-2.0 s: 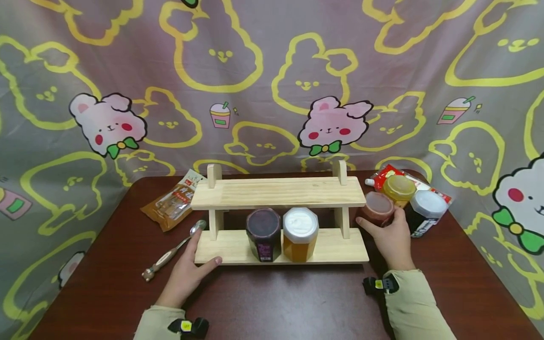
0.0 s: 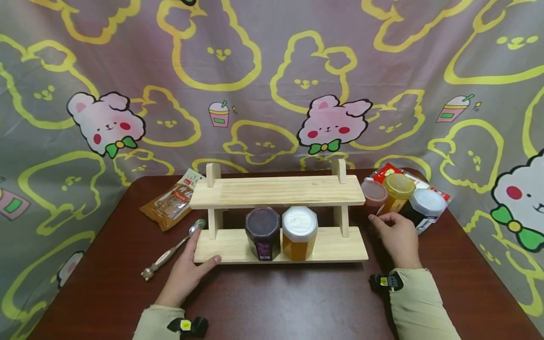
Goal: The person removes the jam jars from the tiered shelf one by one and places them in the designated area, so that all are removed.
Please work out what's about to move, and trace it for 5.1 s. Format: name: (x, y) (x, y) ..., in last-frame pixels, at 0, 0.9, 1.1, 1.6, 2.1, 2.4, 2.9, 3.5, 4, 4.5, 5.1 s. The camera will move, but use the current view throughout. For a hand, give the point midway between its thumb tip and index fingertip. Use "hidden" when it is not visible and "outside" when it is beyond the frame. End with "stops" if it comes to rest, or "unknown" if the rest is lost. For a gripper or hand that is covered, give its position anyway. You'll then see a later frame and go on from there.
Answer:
orange jam jar with white lid: (299, 233) (299, 233) (299, 233) (299, 233) (299, 233) (299, 233) (299, 233) (300, 233) (300, 232) (316, 230) (349, 224)
right hand: (373, 219) (365, 215) (364, 213) (350, 218) (340, 220) (328, 223) (310, 235) (296, 234) (295, 234) (310, 231) (343, 222)

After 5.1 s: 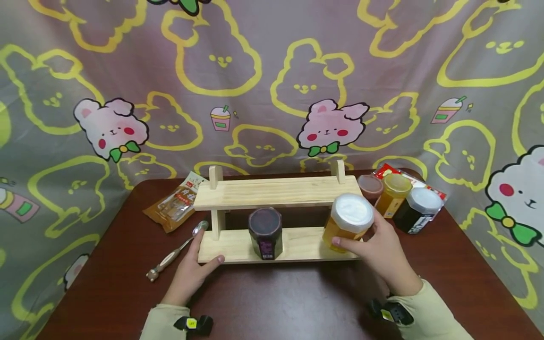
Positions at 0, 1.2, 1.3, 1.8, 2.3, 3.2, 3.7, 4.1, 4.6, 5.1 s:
orange jam jar with white lid: (348, 223) (425, 220) (430, 221) (438, 226) (439, 234) (432, 235) stops
right hand: (341, 220) (422, 218) (426, 218) (434, 221) (439, 231) (432, 232) (442, 230) (442, 221) (390, 222) (340, 228)

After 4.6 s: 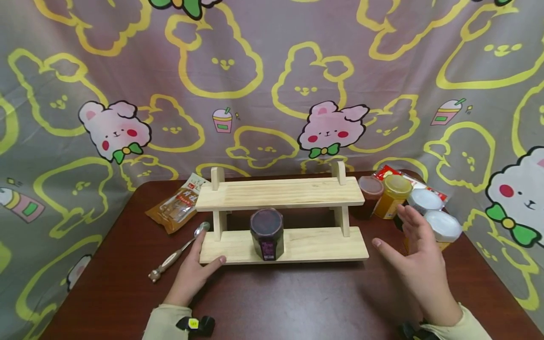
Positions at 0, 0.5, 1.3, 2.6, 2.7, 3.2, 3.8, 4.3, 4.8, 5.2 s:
dark purple jam jar: (267, 233) (267, 233) (267, 233) (274, 235) (276, 234) (297, 234) (324, 226) (345, 219) (368, 214) (379, 211)
right hand: (391, 223) (341, 228) (286, 240) (270, 243) (272, 244) (290, 240) (316, 230) (336, 223) (361, 216) (372, 213)

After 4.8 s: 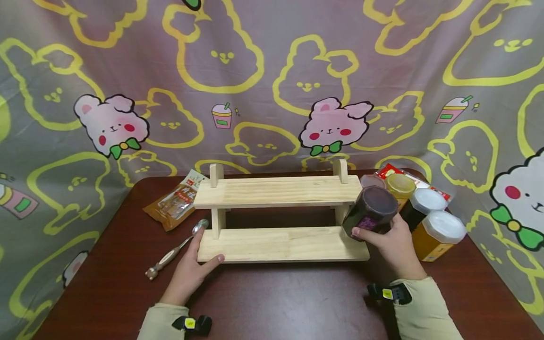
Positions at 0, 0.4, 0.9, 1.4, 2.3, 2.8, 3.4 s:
dark purple jam jar: (370, 213) (381, 211) (391, 211) stops
right hand: (362, 216) (375, 213) (380, 214) (382, 220) (385, 222) (386, 219) (389, 218)

